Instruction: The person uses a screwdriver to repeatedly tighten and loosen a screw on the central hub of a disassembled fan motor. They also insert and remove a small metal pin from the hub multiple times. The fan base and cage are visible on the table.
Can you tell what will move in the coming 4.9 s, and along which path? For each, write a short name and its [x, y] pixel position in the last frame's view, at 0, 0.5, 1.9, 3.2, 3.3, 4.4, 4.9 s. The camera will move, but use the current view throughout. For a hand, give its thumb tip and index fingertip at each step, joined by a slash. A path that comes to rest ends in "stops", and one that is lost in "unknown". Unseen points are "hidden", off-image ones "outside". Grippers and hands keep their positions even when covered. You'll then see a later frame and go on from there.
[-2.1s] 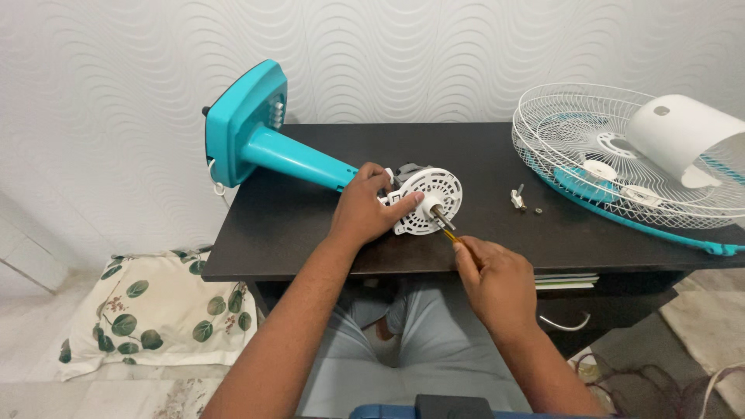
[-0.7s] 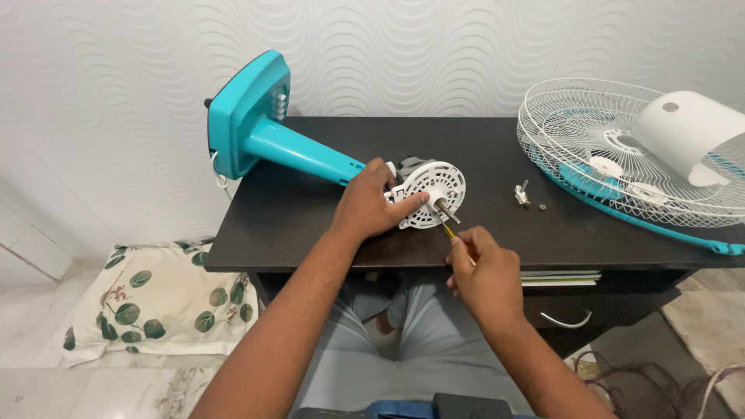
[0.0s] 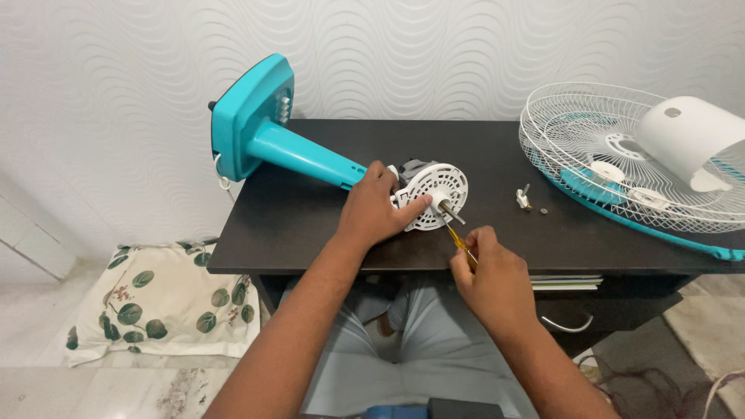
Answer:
yellow-handled screwdriver: [456, 239] [459, 233] [464, 232] [457, 224] stops
left hand: [428, 202]/[395, 190] [430, 203]/[399, 193] [432, 206]/[403, 162] [430, 200]/[419, 158] stops
right hand: [459, 252]/[471, 242] [469, 235]/[469, 235] [463, 242]/[470, 232] [463, 246]/[463, 230] [462, 243]/[464, 232] [469, 226]/[454, 229] [458, 241]/[465, 240]

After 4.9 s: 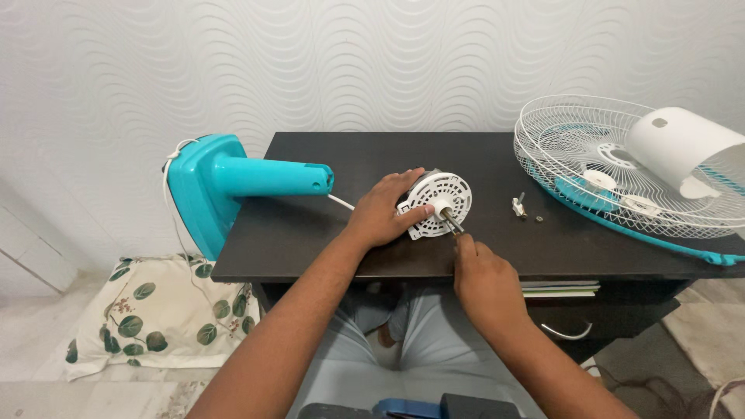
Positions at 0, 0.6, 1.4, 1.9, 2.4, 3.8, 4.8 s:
right hand: [458, 252]/[465, 250] [469, 237]/[464, 242] [467, 232]/[466, 236] [461, 249]/[466, 235] [464, 235]/[454, 239] [463, 241]/[463, 234] [463, 236]/[456, 243]

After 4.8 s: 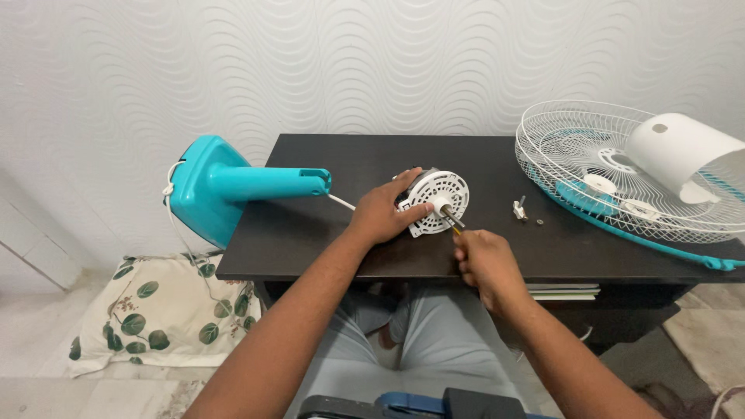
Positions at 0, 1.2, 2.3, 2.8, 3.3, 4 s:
yellow-handled screwdriver: [458, 232] [459, 233] [455, 230] [504, 205] [436, 204] [448, 203]
left hand: [430, 208]/[418, 168] [429, 206]/[415, 167] [428, 206]/[414, 167] [429, 209]/[419, 170] [426, 215]/[414, 171] [321, 207]/[312, 169]
right hand: [463, 237]/[456, 244] [471, 232]/[454, 239] [463, 227]/[451, 234] [488, 201]/[490, 220] [426, 211]/[439, 171] [440, 209]/[451, 170]

